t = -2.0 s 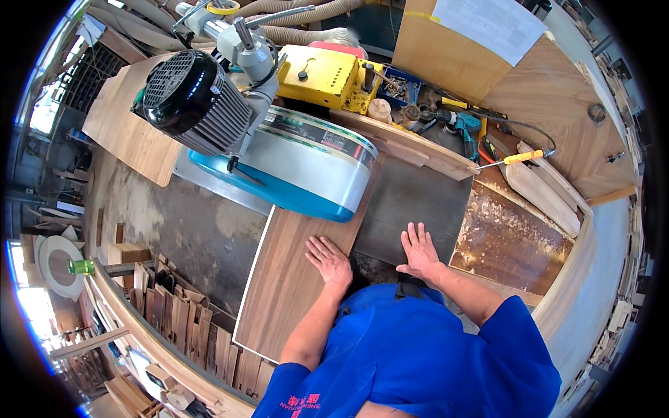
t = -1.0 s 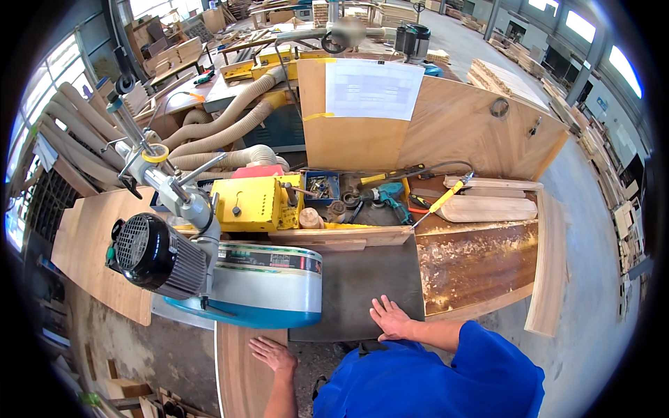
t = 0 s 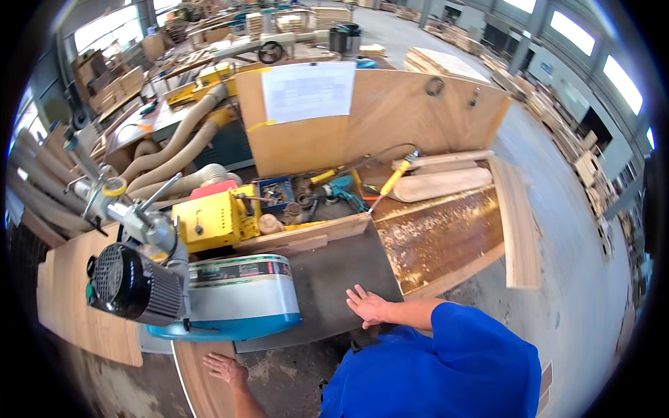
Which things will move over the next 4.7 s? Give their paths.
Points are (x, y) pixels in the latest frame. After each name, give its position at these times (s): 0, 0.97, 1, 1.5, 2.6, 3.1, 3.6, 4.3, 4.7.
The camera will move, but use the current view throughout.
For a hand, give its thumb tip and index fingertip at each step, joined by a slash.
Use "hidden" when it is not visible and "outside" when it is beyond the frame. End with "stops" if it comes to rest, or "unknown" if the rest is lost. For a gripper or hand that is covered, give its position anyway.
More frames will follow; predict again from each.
brown wooden panel with pale edges: (207, 371) (177, 365) (178, 365) (174, 370) (354, 324) (397, 292) (379, 266) (369, 270) (366, 270)
left hand: (237, 369)/(208, 355) (174, 387)/(165, 396) (174, 387)/(166, 395) (181, 378)/(178, 381) (379, 334)/(373, 338) (383, 332)/(393, 338) (356, 305)/(370, 314) (330, 311)/(337, 323) (295, 321)/(302, 330)
right hand: (368, 325)/(351, 299) (371, 326)/(354, 300) (371, 326)/(354, 300) (371, 327)/(355, 302) (433, 280)/(433, 266) (479, 248)/(482, 249) (463, 238)/(467, 239) (453, 257)/(455, 242) (434, 289)/(423, 269)

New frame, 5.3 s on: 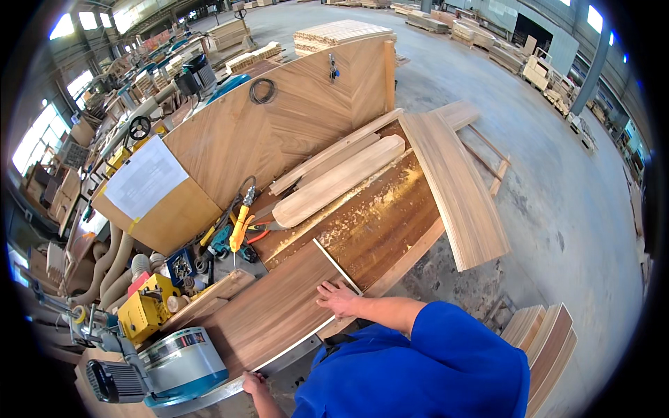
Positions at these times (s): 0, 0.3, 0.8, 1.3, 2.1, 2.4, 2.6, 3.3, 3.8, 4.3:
brown wooden panel with pale edges: (272, 311) (261, 321) (252, 338) (240, 347) (201, 369) (195, 385) (190, 393) (182, 402) outside (158, 404)
left hand: (241, 370)/(252, 373) (270, 357)/(277, 359) (277, 349)/(284, 349) (282, 346)/(291, 346) (283, 350)/(290, 345) (278, 351)/(286, 349) (272, 359)/(281, 355) (249, 376)/(261, 368) (236, 384)/(247, 375) (223, 393)/(233, 383)
right hand: (340, 317)/(319, 300) (330, 324)/(309, 307) (317, 325)/(298, 314) (346, 318)/(333, 302) (348, 313)/(335, 297) (352, 315)/(339, 294) (353, 313)/(339, 294) (351, 315)/(341, 292) (351, 318)/(342, 295) (347, 319)/(342, 296)

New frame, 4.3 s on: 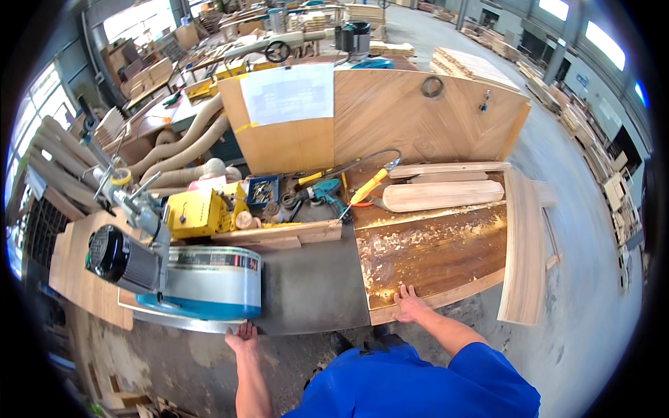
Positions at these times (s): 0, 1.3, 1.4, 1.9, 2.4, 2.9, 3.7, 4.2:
brown wooden panel with pale edges: (183, 313) hidden hidden hidden hidden (117, 295) stops
plain brown wooden panel: (525, 247) (534, 248) (528, 246) (525, 245) (514, 246) (525, 239) (491, 277) (395, 331)
left hand: (227, 328)/(241, 324) (445, 308)/(443, 309) (465, 303)/(462, 304) (489, 304)/(481, 302) (460, 289)/(453, 286) (478, 276)/(470, 268) (418, 350)/(390, 330) outside
right hand: (393, 316)/(398, 294) (513, 283)/(515, 280) (526, 291)/(531, 288) (522, 302)/(527, 304) (498, 305)/(502, 306) (507, 280)/(498, 280) (500, 288)/(493, 279) (418, 337)/(405, 334)

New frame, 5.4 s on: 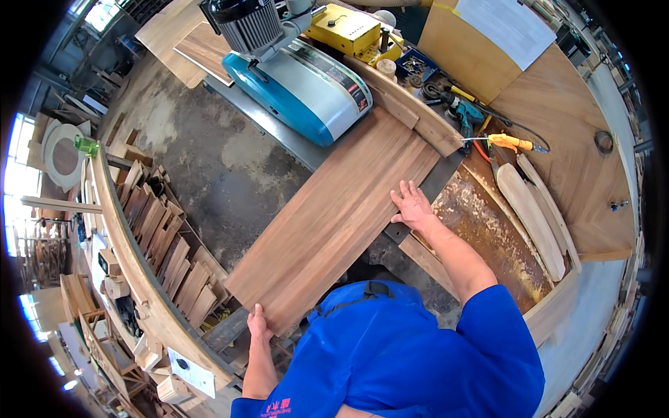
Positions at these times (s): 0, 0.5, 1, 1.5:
plain brown wooden panel: (334, 217) (321, 210) (295, 206) (271, 197)
left hand: (257, 303)/(259, 305) (247, 293)/(249, 297) (242, 273)/(240, 283) (233, 273)/(232, 277)
right hand: (395, 222)/(393, 192) (379, 206)/(377, 178) (373, 188)/(370, 159) (359, 173)/(363, 143)

